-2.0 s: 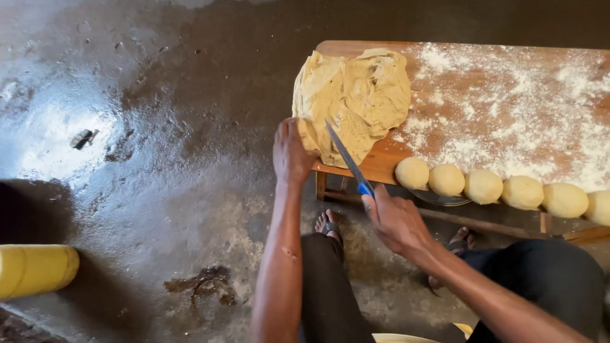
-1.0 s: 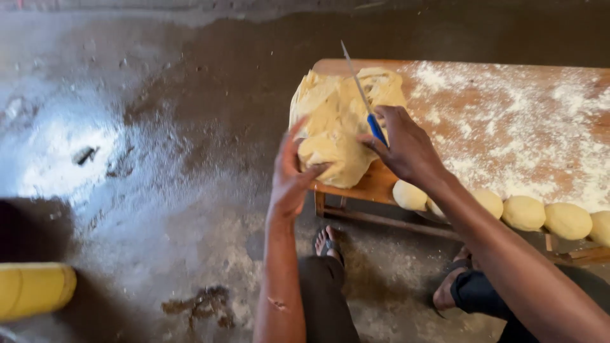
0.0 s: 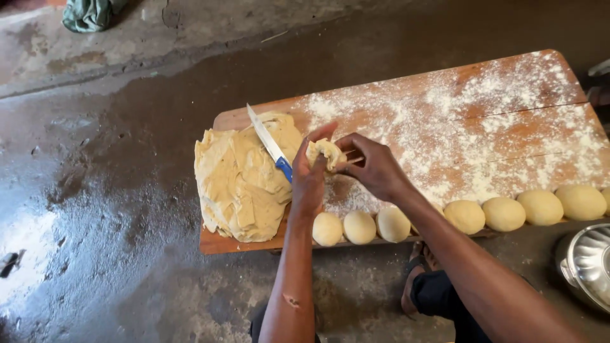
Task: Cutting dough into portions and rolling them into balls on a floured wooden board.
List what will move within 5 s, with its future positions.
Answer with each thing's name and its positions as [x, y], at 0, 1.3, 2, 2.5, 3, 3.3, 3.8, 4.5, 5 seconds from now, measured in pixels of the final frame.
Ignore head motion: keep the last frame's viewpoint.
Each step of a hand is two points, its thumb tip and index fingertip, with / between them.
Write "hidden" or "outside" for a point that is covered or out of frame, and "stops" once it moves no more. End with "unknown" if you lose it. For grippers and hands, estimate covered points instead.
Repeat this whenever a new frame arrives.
small dough portion: [325, 155] [348, 150] [326, 154] [324, 154] [321, 163] [289, 164] [267, 165] [334, 155] [337, 152]
left hand: [324, 152]/[324, 126] [358, 154]/[345, 137] [335, 154]/[323, 134] [330, 156]/[322, 141] [330, 155]/[324, 145] [299, 163]/[296, 149] [266, 159]/[259, 152] [342, 155]/[338, 139] [350, 148]/[336, 137]
right hand: [330, 168]/[335, 147] [352, 151]/[359, 136] [341, 163]/[341, 151] [338, 162]/[342, 153] [330, 164]/[339, 158] [305, 171]/[312, 161] [295, 165]/[292, 157] [338, 153]/[347, 142] [342, 153]/[351, 147]

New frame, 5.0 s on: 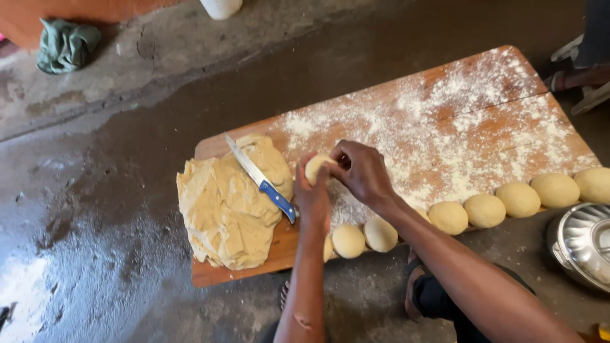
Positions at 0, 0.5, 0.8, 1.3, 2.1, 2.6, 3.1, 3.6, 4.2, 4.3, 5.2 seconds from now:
small dough portion: [319, 169] [266, 184] [248, 191] [279, 182] [310, 171] [305, 172] [308, 168] [306, 166] [300, 170] [311, 169] [574, 155]
left hand: [331, 164]/[318, 153] [270, 177]/[260, 166] [252, 186]/[240, 177] [280, 182]/[276, 161] [309, 171]/[301, 154] [304, 173]/[297, 155] [311, 171]/[301, 151] [304, 168]/[296, 149] [276, 159]/[294, 152] [290, 158]/[305, 149] [335, 158]/[351, 155]
right hand: [324, 170]/[332, 163] [285, 195]/[287, 185] [273, 189]/[272, 190] [286, 186]/[292, 169] [326, 175]/[327, 160] [321, 176]/[324, 159] [322, 173]/[324, 159] [311, 172]/[317, 159] [298, 193]/[308, 153] [309, 191]/[316, 157] [570, 157]/[590, 144]

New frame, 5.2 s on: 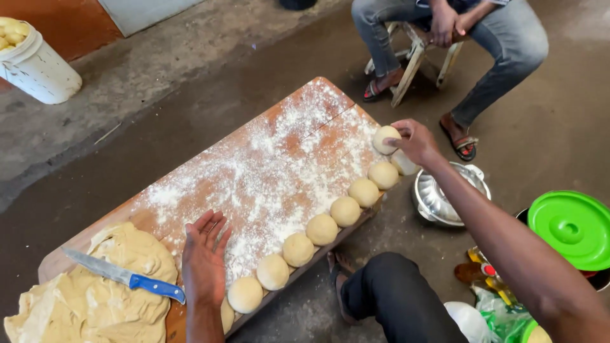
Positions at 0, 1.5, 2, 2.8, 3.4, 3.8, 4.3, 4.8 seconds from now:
blue-handled knife: [124, 276] [115, 270] [53, 338] outside outside [96, 317] stops
small dough portion: [386, 140] hidden hidden hidden hidden hidden [358, 155] [358, 155]
small dough portion: hidden hidden outside outside outside [94, 322] [156, 255] [172, 247]
left hand: [187, 226]/[211, 212] outside outside outside outside [83, 317]/[66, 297] [162, 255]/[146, 221] [166, 254]/[156, 220]
right hand: [384, 142]/[391, 128] [140, 304]/[145, 288] outside/[103, 342] outside outside [120, 331]/[118, 302] [180, 255]/[163, 240] [175, 254]/[174, 230]

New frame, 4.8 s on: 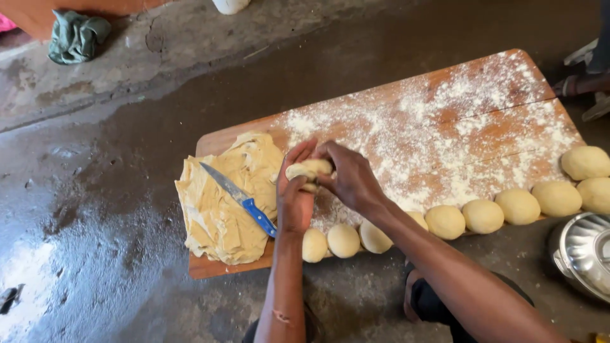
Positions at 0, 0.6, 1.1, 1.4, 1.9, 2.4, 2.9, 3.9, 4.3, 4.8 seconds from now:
small dough portion: [309, 173] [296, 175] [292, 171] [318, 162] [295, 172] [223, 187] [254, 182] [279, 175] [295, 171] [294, 176]
left hand: [306, 177]/[306, 144] [290, 179]/[286, 144] [298, 171]/[291, 157] [319, 172]/[309, 152] [298, 172]/[286, 154] [233, 180]/[219, 170] [254, 182]/[245, 165] [283, 174]/[274, 154] [301, 172]/[290, 161] [298, 175]/[290, 161]
right hand: [309, 180]/[314, 160] [299, 187]/[308, 169] [309, 180]/[312, 169] [324, 168]/[326, 151] [306, 175]/[306, 164] [271, 193]/[266, 182] [271, 166]/[272, 173] [294, 175]/[292, 170] [299, 171]/[305, 156] [296, 178]/[301, 160]

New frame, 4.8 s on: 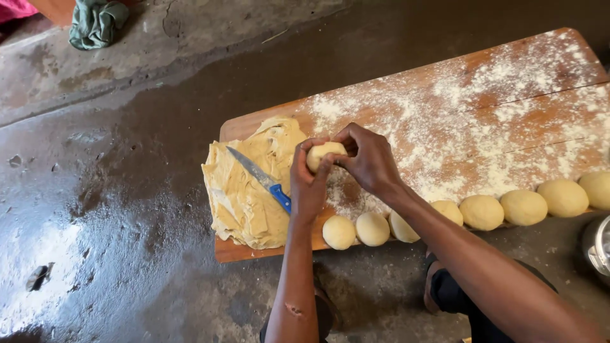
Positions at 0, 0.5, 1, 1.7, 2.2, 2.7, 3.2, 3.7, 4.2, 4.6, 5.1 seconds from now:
small dough portion: [326, 156] [329, 154] [329, 154] [323, 157] [334, 150] [313, 158] [263, 167] [287, 163] [329, 167] [337, 154] [338, 154]
left hand: [331, 155]/[323, 141] [337, 155]/[333, 136] [335, 155]/[325, 133] [322, 152]/[314, 135] [336, 149]/[330, 131] [279, 146]/[304, 138] [234, 160]/[254, 147] [289, 152]/[284, 140] [302, 140]/[326, 114] [342, 152]/[341, 137] [337, 150]/[327, 130]
right hand: [327, 159]/[333, 140] [337, 157]/[341, 144] [334, 159]/[341, 143] [342, 161]/[341, 146] [344, 158]/[349, 136] [339, 158]/[342, 143] [316, 171]/[316, 164] [334, 144]/[331, 137] [341, 164]/[332, 167] [346, 164]/[349, 140] [349, 157]/[353, 139]

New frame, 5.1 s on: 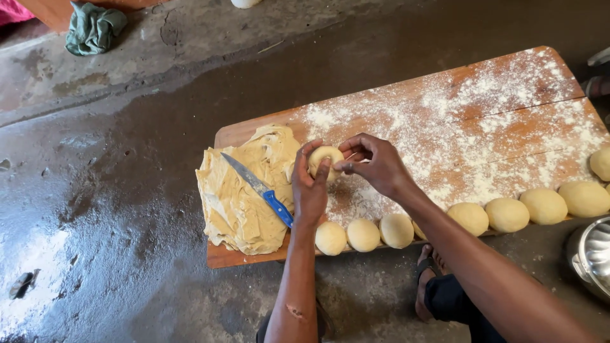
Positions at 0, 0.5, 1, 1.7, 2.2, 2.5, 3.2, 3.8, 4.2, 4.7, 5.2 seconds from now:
blue-handled knife: [260, 189] [260, 189] [260, 189] [260, 189] [260, 189] [260, 189] [258, 187] [238, 235] [276, 270] [272, 175] [272, 175]
small dough portion: [326, 163] [307, 165] [339, 150] [549, 165] [567, 166] [574, 165] stops
small dough portion: hidden hidden hidden hidden hidden hidden hidden [227, 251] [223, 263] [256, 215] [307, 174]
left hand: [326, 160]/[316, 141] [275, 153]/[300, 147] [334, 159]/[322, 140] [539, 165]/[531, 153] [563, 163]/[555, 150] [528, 155]/[517, 137] [222, 218]/[194, 223] [230, 248]/[222, 240] [221, 271]/[213, 263] [255, 218]/[239, 183] [315, 172]/[306, 156]
right hand: [337, 166]/[341, 149] [321, 176]/[328, 149] [336, 164]/[346, 134] [429, 131]/[434, 112] [463, 120]/[465, 105] [447, 113]/[449, 97] [274, 218]/[282, 199] [246, 259]/[256, 238] [291, 295]/[289, 272] [259, 230]/[248, 187] [314, 178]/[312, 160]

